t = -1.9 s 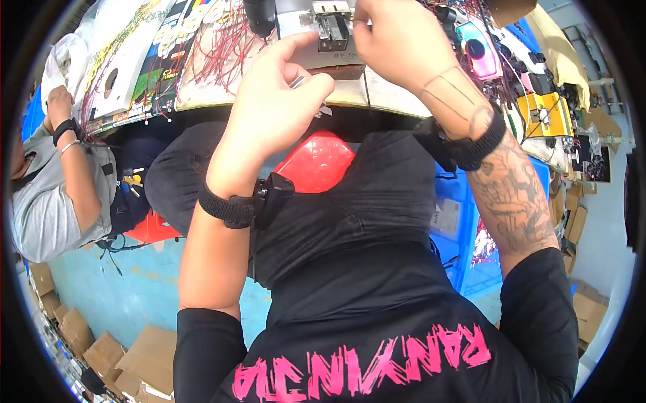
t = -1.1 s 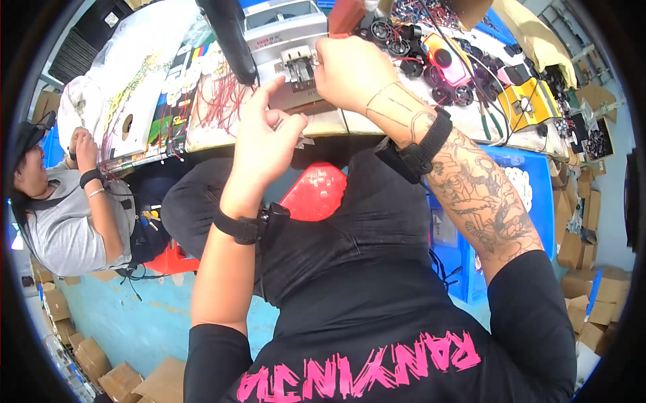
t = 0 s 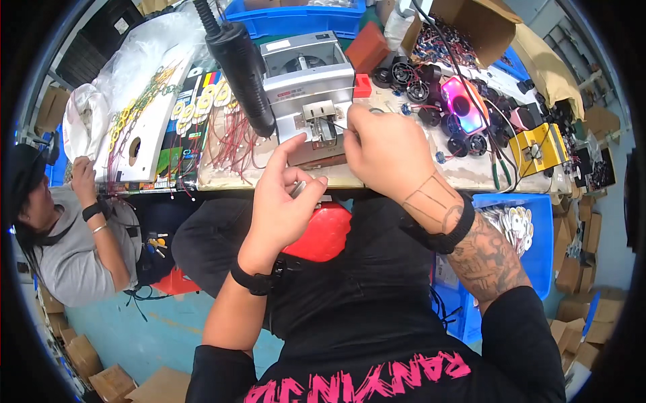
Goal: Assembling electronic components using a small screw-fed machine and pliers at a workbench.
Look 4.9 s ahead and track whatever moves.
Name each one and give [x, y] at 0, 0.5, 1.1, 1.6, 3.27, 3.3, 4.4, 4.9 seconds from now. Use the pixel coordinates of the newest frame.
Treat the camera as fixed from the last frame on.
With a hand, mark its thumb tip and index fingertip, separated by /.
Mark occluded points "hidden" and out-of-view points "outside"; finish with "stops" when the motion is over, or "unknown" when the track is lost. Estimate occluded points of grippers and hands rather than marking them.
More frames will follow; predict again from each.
small black-handled screwdriver: [346, 130] [345, 132] [362, 134] [372, 136] [366, 125] [367, 125] [374, 129] [363, 125]
metal screw-feeder rail: [300, 188] [298, 190] [299, 191] [300, 194] [311, 157] [311, 159] [282, 189] [288, 185]
left hand: [320, 183]/[303, 139] [317, 183]/[300, 140] [318, 183]/[300, 136] [320, 187]/[302, 138] [308, 129]/[311, 122] [305, 132]/[307, 128] [305, 177]/[292, 147] [312, 170]/[299, 147]
right hand: [353, 130]/[360, 129] [352, 135]/[359, 131] [362, 133]/[366, 128] [362, 138]/[366, 135] [368, 126]/[369, 124] [368, 126]/[369, 125] [367, 132]/[371, 130] [360, 124]/[363, 125]

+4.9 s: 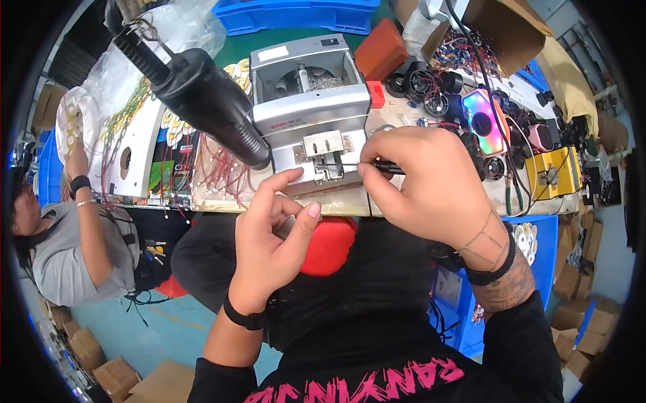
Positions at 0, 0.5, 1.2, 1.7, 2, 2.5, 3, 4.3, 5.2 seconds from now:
small black-handled screwdriver: [376, 165] [390, 173] [377, 169] [328, 153] [320, 155] [341, 140] [322, 147] [382, 153] hidden
metal screw-feeder rail: [287, 224] [282, 221] [266, 254] [304, 236] [301, 219] [303, 219] [301, 215] [287, 223] [260, 225]
left hand: [314, 208]/[299, 178] [311, 203]/[301, 175] [289, 243]/[276, 217] [330, 222]/[324, 205] [322, 204]/[319, 198] [323, 205]/[321, 198] [319, 200]/[319, 195] [304, 210]/[292, 172] [276, 224]/[268, 229]
right hand: [372, 166]/[375, 165] [384, 173]/[383, 170] [383, 169]/[387, 166] [345, 143]/[345, 130] [332, 128]/[332, 118] [352, 124]/[353, 120] [338, 153]/[339, 138] [379, 157]/[378, 153] [408, 153]/[399, 140]

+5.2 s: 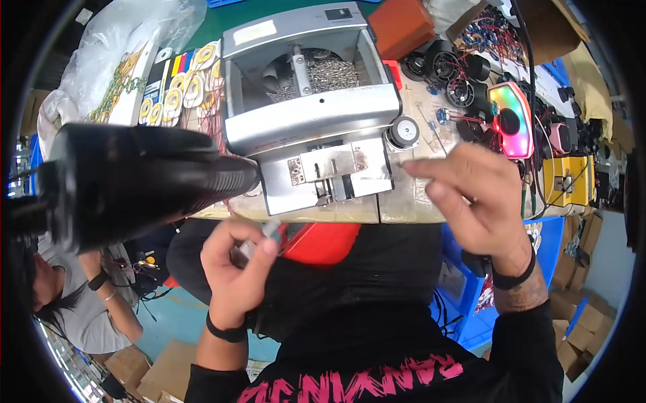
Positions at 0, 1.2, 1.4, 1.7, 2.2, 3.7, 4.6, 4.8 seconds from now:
small black-handled screwdriver: hidden [311, 292] [308, 292] [295, 270] [314, 283] [313, 262] stops
metal screw-feeder rail: [257, 242] [316, 284] [313, 285] [308, 269] [310, 291] hidden hidden hidden
green-handled pliers: [530, 199] [530, 199] [530, 199] [568, 178] [529, 251] [350, 234] stops
left hand: [276, 242]/[267, 245] [297, 260]/[309, 284] [298, 266]/[312, 286] [300, 250]/[311, 264] [345, 275]/[347, 249] [339, 255]/[350, 261] [335, 258]/[346, 280] [336, 258]/[347, 281]
right hand: [444, 178]/[434, 159] [536, 188]/[539, 192] [538, 193]/[540, 187] [562, 181]/[563, 173] [537, 251]/[546, 229] [328, 298]/[350, 255] [334, 304]/[377, 278] [332, 307]/[379, 279]

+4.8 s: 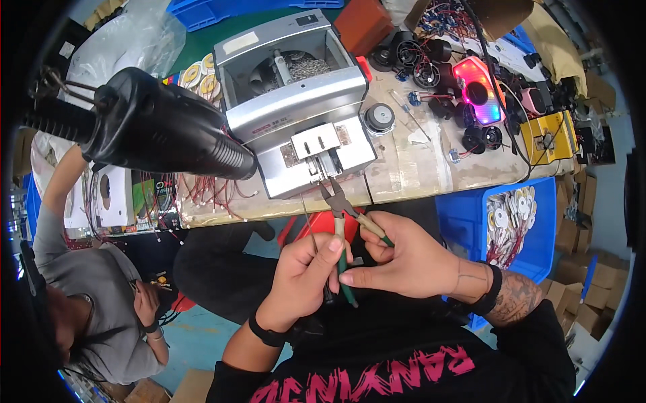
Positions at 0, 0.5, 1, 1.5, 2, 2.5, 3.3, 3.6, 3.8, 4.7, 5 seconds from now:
small black-handled screwdriver: [315, 250] [323, 273] [330, 270] [329, 265] [338, 254] [349, 260] hidden hidden hidden [218, 322] [304, 270]
metal screw-feeder rail: hidden hidden hidden hidden hidden hidden hidden hidden hidden [249, 297] [330, 268]
green-handled pliers: [344, 219] [343, 218] [351, 217] [349, 216] [362, 243] [385, 247] [522, 136] hidden hidden hidden hidden
left hand: [333, 238]/[348, 261] [331, 234]/[350, 256] [338, 224]/[359, 250] [342, 223]/[357, 249] [360, 260]/[363, 277] [371, 264]/[381, 265] outside outside outside [220, 303]/[248, 290] [296, 219]/[331, 253]
right hand: [338, 283]/[377, 249] [338, 289]/[352, 250] [350, 290]/[348, 252] [341, 279]/[347, 253] [356, 307]/[371, 269] [388, 293]/[408, 260] [521, 123]/[518, 125] [505, 105]/[504, 111] [527, 94]/[528, 86] [329, 84]/[345, 82] [315, 246]/[355, 223]

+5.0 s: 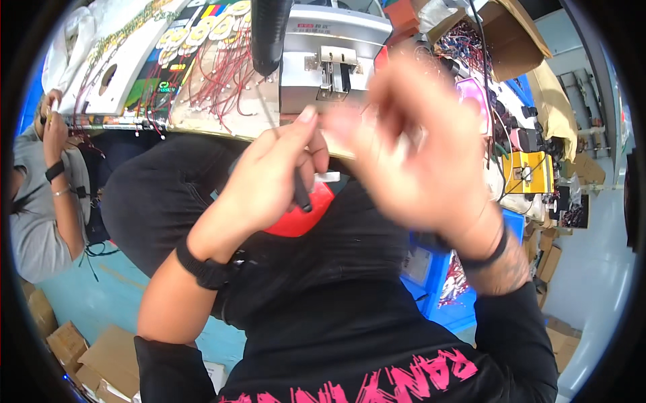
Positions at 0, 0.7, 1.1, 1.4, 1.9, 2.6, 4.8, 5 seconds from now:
small black-handled screwdriver: [293, 171] [417, 119] [415, 117] [412, 116] [392, 92] [383, 104] [455, 95] hidden
metal screw-feeder rail: [321, 177] [349, 141] [348, 144] [349, 151] [343, 129] [331, 127] [270, 192] [258, 179]
left hand: [314, 104]/[324, 169] [375, 78]/[385, 115] [368, 85]/[383, 102] [364, 88]/[381, 108] [352, 76]/[371, 88] [341, 75]/[357, 87] [307, 194]/[309, 171] [286, 182]/[287, 166]
right hand: [344, 96]/[386, 89] [401, 126]/[412, 116] [399, 128]/[409, 120] [400, 129]/[407, 124] [381, 97]/[390, 92] [366, 104]/[378, 97] [406, 123]/[406, 119] [576, 130]/[562, 39]

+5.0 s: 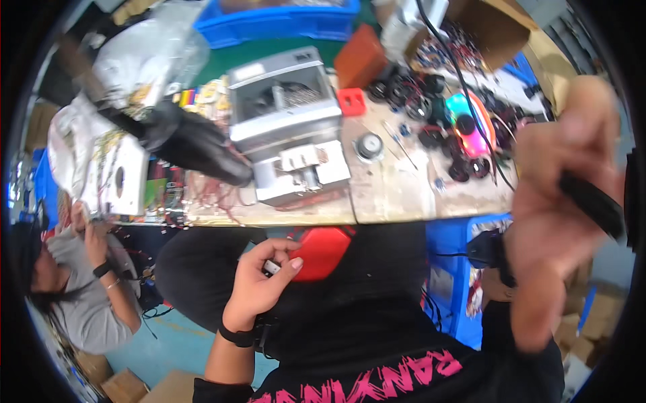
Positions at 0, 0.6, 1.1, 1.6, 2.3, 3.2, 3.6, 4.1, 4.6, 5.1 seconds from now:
small black-handled screwdriver: [587, 201] hidden hidden [416, 160] hidden [409, 161] stops
metal screw-feeder rail: [273, 267] [262, 269] [253, 270] [270, 267] [298, 263] [359, 207] [329, 208] [316, 195] [316, 190] [315, 184]
left hand: [295, 265]/[294, 250] [239, 276]/[241, 267] [269, 274]/[269, 261] [288, 271]/[285, 264] [309, 274]/[302, 238] [302, 253]/[309, 173] [281, 226]/[283, 203] [307, 223]/[300, 207] [308, 217]/[303, 205] [308, 206]/[301, 197]

